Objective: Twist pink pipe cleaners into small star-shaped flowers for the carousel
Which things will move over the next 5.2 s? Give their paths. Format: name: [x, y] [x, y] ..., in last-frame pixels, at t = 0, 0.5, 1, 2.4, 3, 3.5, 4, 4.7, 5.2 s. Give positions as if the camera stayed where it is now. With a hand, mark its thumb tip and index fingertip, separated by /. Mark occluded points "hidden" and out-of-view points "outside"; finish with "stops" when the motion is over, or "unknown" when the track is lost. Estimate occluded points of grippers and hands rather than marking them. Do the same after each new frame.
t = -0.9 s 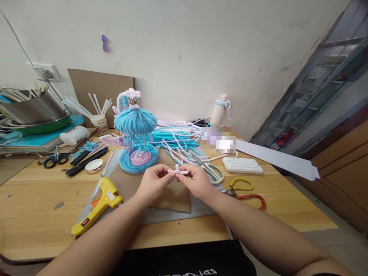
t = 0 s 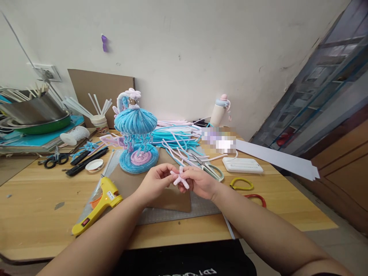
pink pipe cleaner star flower: [181, 178] [179, 176] [177, 174] [176, 169] [177, 169] [175, 169] [177, 171] [178, 174] [177, 174]
left hand: [179, 174]/[179, 174] [179, 175]/[177, 175] [178, 173]/[177, 173] [177, 168]/[174, 179] [177, 170]/[177, 180] [175, 168]/[173, 174] [178, 171]/[177, 181] [179, 175]/[176, 189] [178, 173]/[177, 183]

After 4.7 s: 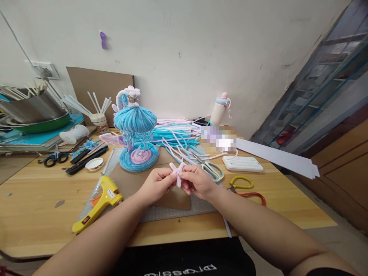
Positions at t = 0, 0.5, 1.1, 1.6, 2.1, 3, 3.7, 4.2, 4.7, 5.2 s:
left hand: [179, 174]/[175, 187] [178, 171]/[177, 182] [177, 169]/[174, 177] [175, 167]/[173, 169] [174, 173]/[177, 170] [177, 171]/[175, 171] [178, 173]/[177, 176] [179, 173]/[176, 178] [176, 169]/[175, 175] [173, 166]/[173, 165]
right hand: [178, 173]/[181, 182] [178, 171]/[180, 176] [176, 172]/[180, 179] [177, 168]/[178, 170] [179, 172]/[177, 169] [178, 171]/[176, 173] [177, 172]/[177, 176] [178, 174]/[180, 181] [177, 171]/[179, 177] [175, 170]/[175, 174]

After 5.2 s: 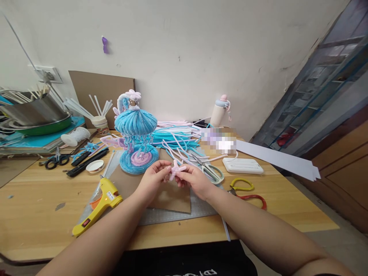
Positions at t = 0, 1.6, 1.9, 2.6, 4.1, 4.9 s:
pink pipe cleaner star flower: [176, 169] [163, 165] [163, 163] [168, 166] [169, 167] [175, 174]
long pink pipe cleaner: hidden [185, 160] [185, 160] [188, 157] [198, 140] hidden
left hand: [173, 168]/[173, 167] [167, 164]/[166, 168] [166, 162]/[163, 169] [172, 166]/[173, 170] [169, 168]/[173, 170] [173, 174]/[178, 172]

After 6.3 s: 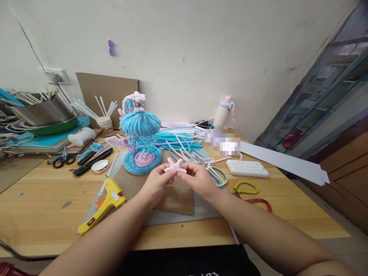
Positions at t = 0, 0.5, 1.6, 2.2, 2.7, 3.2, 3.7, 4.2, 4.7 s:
pink pipe cleaner star flower: [175, 167] [179, 167] [178, 170] [174, 166] [176, 169] [178, 173] [179, 177] stops
left hand: [177, 170]/[176, 172] [180, 173]/[179, 168] [179, 172]/[177, 175] [174, 165]/[173, 171] [179, 171]/[177, 172] [182, 174]/[180, 178] [183, 175]/[183, 181] [182, 177]/[181, 181] [180, 178]/[181, 183]
right hand: [178, 172]/[177, 174] [181, 168]/[184, 176] [178, 173]/[179, 175] [181, 174]/[181, 176] [182, 173]/[181, 176] [183, 171]/[184, 174] [184, 172]/[183, 175] [184, 172]/[186, 173] [183, 172]/[185, 172]

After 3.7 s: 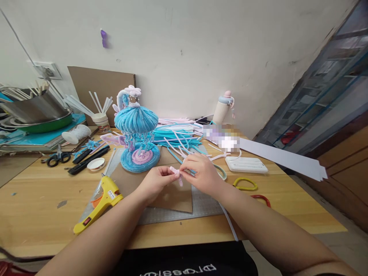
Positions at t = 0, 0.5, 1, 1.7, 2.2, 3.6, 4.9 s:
pink pipe cleaner star flower: [177, 175] [179, 175] [179, 175] [175, 167] [176, 166] [177, 170] [177, 167]
left hand: [181, 173]/[181, 179] [181, 175]/[180, 180] [178, 176]/[179, 181] [176, 169]/[174, 171] [175, 167]/[174, 170] [177, 172]/[179, 173] [179, 169]/[176, 167]

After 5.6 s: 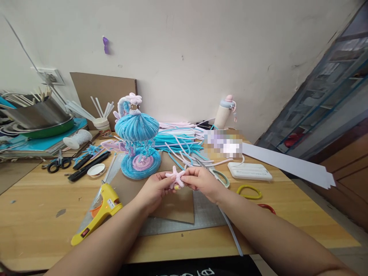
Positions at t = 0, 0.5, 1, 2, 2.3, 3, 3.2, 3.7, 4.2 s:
pink pipe cleaner star flower: [177, 177] [174, 176] [174, 176] [171, 175] [174, 180] [180, 191] [179, 187] [174, 176] [173, 176]
left hand: [178, 176]/[180, 178] [178, 177]/[175, 179] [177, 176]/[174, 178] [176, 174]/[173, 178] [180, 181]/[178, 184] [183, 192]/[184, 196] [181, 188]/[183, 191] [176, 176]/[174, 179] [176, 176]/[174, 176]
right hand: [180, 179]/[182, 182] [178, 177]/[180, 180] [182, 180]/[180, 182] [179, 180]/[177, 183] [183, 179]/[180, 183] [183, 187]/[183, 188] [182, 183]/[182, 187] [177, 177]/[178, 182] [176, 176]/[178, 179]

